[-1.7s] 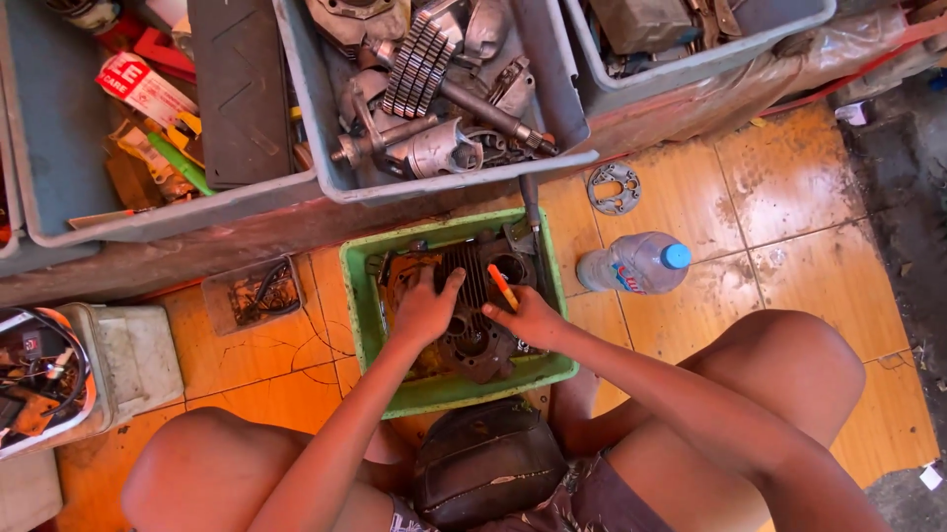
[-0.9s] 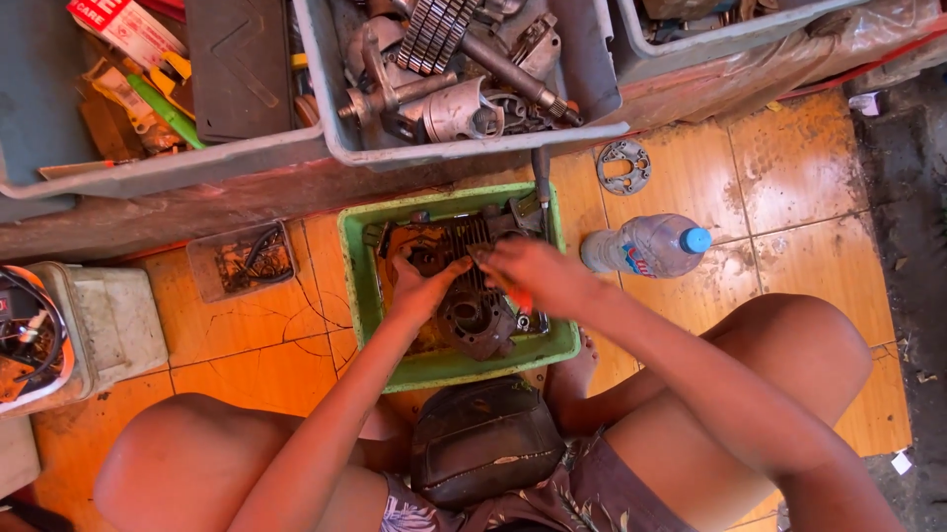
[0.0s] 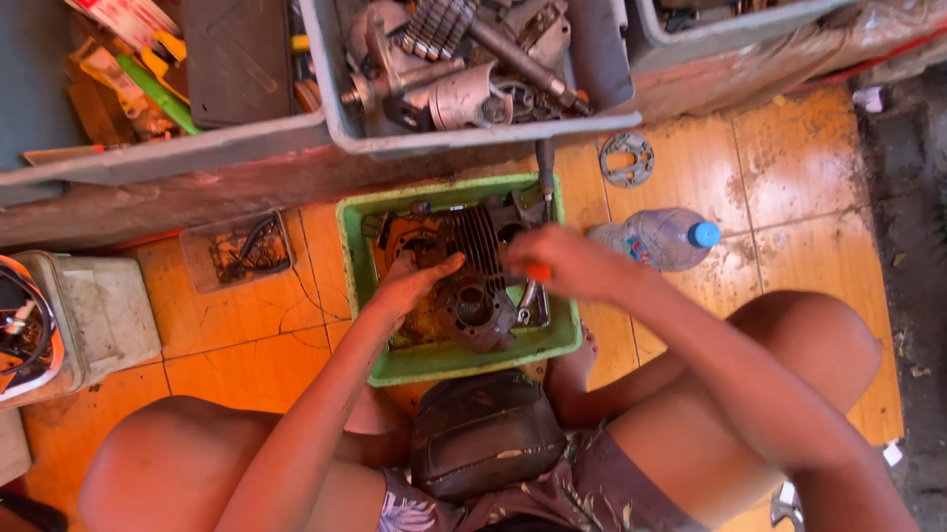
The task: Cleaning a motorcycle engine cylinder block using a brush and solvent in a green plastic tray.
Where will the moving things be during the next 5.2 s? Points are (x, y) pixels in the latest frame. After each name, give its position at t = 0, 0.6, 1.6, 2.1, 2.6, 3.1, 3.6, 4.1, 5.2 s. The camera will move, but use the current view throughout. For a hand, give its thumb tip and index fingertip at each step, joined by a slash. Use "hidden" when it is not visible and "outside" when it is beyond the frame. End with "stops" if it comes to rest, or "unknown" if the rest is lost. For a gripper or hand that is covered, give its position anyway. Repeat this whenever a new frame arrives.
orange-handled paintbrush: (530, 272) (502, 285) (490, 225) (513, 206) (532, 213) (524, 220) (509, 234) (529, 231) (440, 253)
left hand: (463, 254)/(410, 256) (460, 259)/(413, 257) (452, 278)/(406, 251) (448, 276)/(405, 254) (439, 274)/(407, 242) (445, 269)/(404, 246) (464, 264)/(413, 259) (479, 248)/(437, 248) (416, 241)/(416, 237)
right hand: (520, 270)/(511, 274) (495, 311)/(494, 306) (476, 230)/(473, 218) (498, 225)/(497, 212) (506, 227)/(504, 221) (501, 225)/(502, 247) (483, 249)/(504, 261) (491, 260)/(519, 263) (444, 284)/(460, 274)

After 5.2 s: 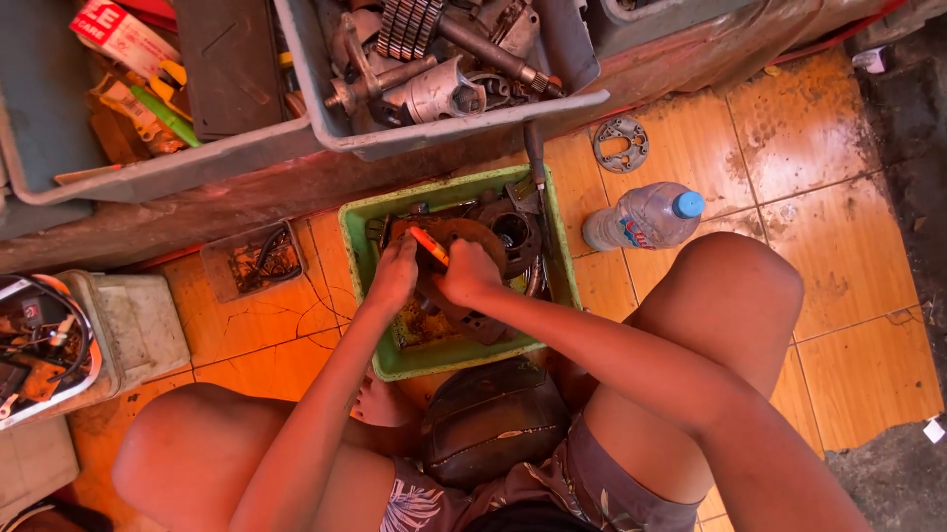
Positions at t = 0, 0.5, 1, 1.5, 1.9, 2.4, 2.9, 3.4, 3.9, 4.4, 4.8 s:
orange-handled paintbrush: (434, 248) (485, 198) (505, 264) (479, 237) (451, 249) (433, 252) (398, 251) (383, 251) (398, 240) (396, 232) (374, 240)
clear plastic bottle with blue cap: (647, 219) (647, 219) (647, 219) (647, 219) (647, 219) (647, 219) (641, 201) (587, 214) (629, 241) (587, 184) (596, 179)
left hand: (406, 236)/(409, 234) (425, 259)/(415, 232) (459, 289)/(446, 242) (457, 283)/(446, 269) (431, 292)/(427, 278) (429, 304)/(417, 297) (405, 280)/(396, 271) (383, 261)/(391, 263) (426, 277)/(411, 279) (419, 266)/(403, 245) (403, 252)/(387, 250)
right hand: (439, 277)/(455, 267) (450, 200)/(458, 218) (487, 281)/(497, 248) (476, 233)/(485, 247) (505, 208)/(491, 207) (563, 264)/(554, 265) (621, 213)/(659, 198) (571, 231)/(628, 199) (562, 236)/(552, 202) (487, 220)/(487, 206) (498, 213)/(495, 201)

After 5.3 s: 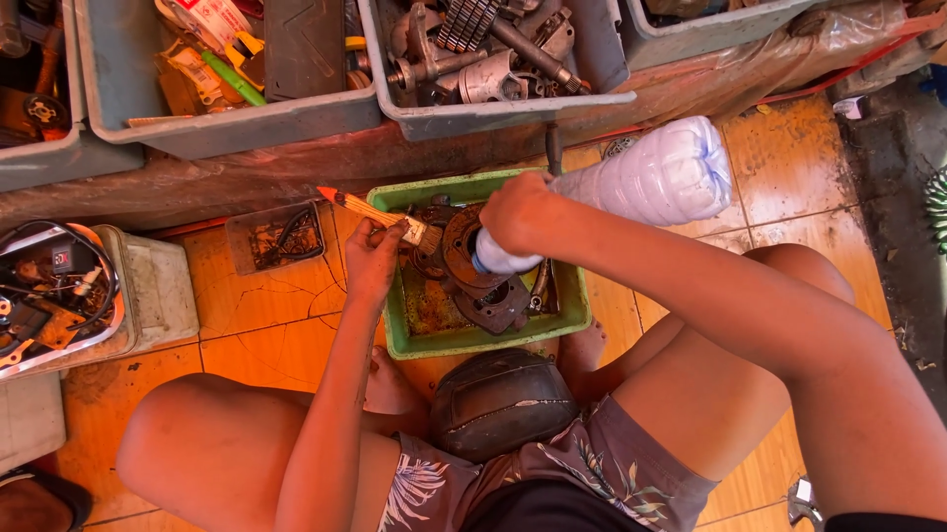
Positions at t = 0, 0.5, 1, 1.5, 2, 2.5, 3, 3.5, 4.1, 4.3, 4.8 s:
orange-handled paintbrush: (379, 217) (365, 214) (366, 214) (381, 211) (405, 220) (478, 238) (464, 211) (457, 240) (490, 293) (521, 258) (472, 256)
clear plastic bottle with blue cap: (621, 186) (583, 198) (678, 187) (650, 212) (642, 207) (650, 208) stops
left hand: (405, 222)/(392, 232) (387, 220)/(376, 225) (389, 221)/(377, 224) (403, 226)/(384, 218) (430, 231)/(419, 219) (485, 256)/(493, 239) (474, 236)/(467, 241) (421, 209)/(392, 195) (406, 196)/(390, 187) (409, 199)/(394, 190) (405, 205)/(393, 196)
right hand: (525, 238)/(522, 223) (496, 263)/(478, 240) (555, 238)/(550, 217) (603, 216)/(601, 160) (636, 225)/(676, 195) (516, 284)/(508, 203) (469, 235)/(463, 188) (464, 243)/(458, 228) (488, 298)/(485, 302) (519, 263)/(513, 264) (463, 257)/(461, 259)

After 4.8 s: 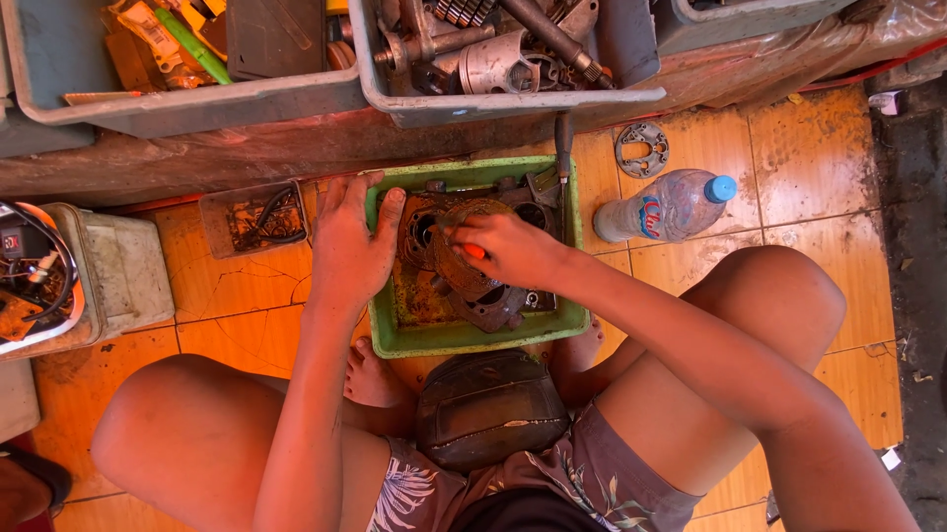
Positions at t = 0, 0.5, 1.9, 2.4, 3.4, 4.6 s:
orange-handled paintbrush: (469, 250) (530, 236) (463, 248) (469, 244) (452, 230) (450, 231)
left hand: (396, 194)/(384, 181) (402, 191)/(388, 179) (428, 284)/(426, 288) (427, 282)/(426, 285) (428, 283)/(428, 279) (425, 268)/(417, 275)
right hand: (458, 251)/(456, 252) (524, 241)/(518, 237) (453, 258)/(448, 255) (460, 262)/(461, 253) (441, 249)/(438, 234) (435, 245)/(432, 244)

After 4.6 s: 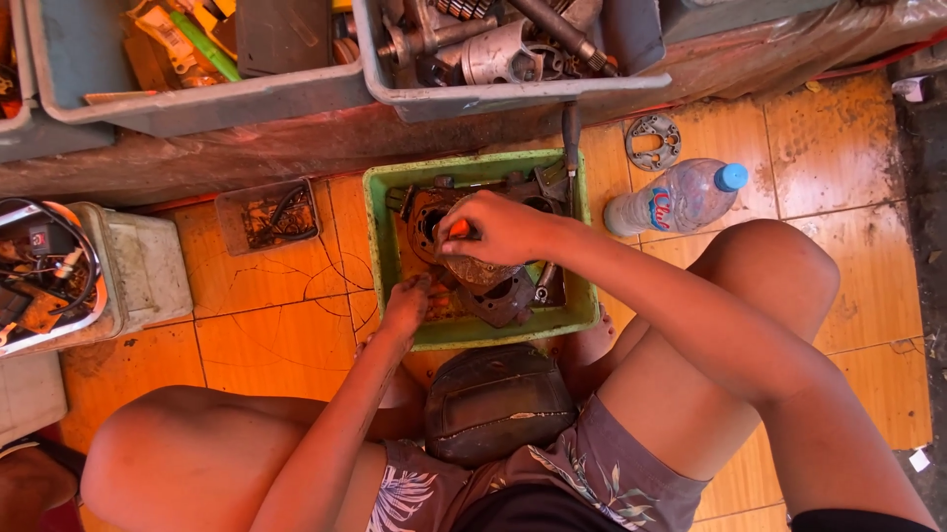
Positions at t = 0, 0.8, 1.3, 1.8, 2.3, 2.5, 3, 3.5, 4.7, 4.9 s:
orange-handled paintbrush: (457, 231) (464, 218) (470, 238) (477, 204) (512, 176) (528, 167) (552, 153) (540, 195) (539, 235) (519, 297)
right hand: (443, 244)/(440, 244) (471, 218)/(457, 207) (457, 259)/(449, 247) (464, 215)/(461, 209) (501, 182)/(496, 177) (520, 177)/(515, 162) (538, 160)/(539, 159) (523, 216)/(519, 203) (534, 239)/(521, 231) (509, 302)/(496, 296)

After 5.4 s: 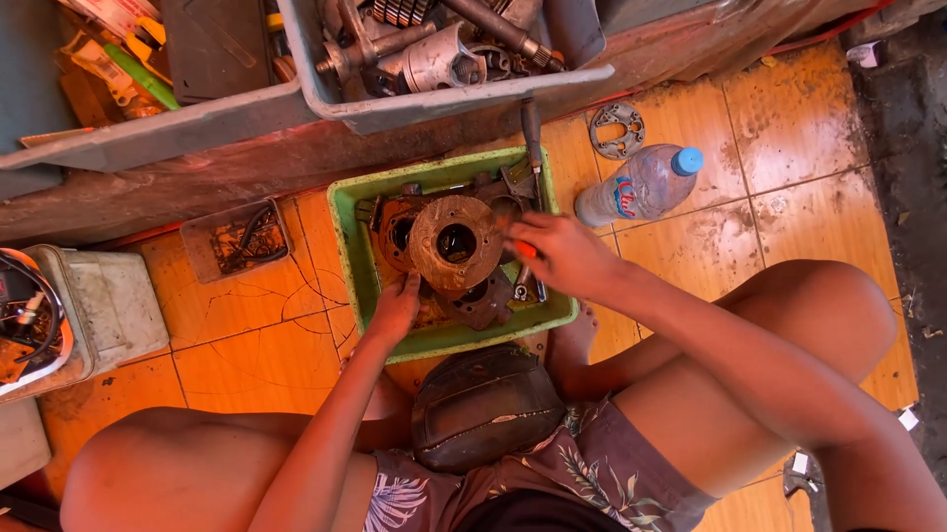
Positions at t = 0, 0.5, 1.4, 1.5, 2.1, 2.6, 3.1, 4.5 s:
orange-handled paintbrush: (521, 247) (493, 293) (497, 264) (490, 264) (471, 268) (457, 267) (424, 245) (380, 260)
left hand: (417, 270)/(415, 286) (418, 267)/(428, 300) (425, 272)/(429, 296) (425, 272)/(418, 283) (428, 270)/(427, 289) (423, 269)/(433, 297) (415, 284)/(408, 292) (421, 294)/(424, 286)
right hand: (514, 249)/(512, 244) (485, 304)/(473, 298) (488, 282)/(474, 278) (480, 277)/(468, 274) (464, 278)/(451, 271) (448, 281)/(439, 274) (410, 253)/(405, 249) (380, 269)/(388, 256)

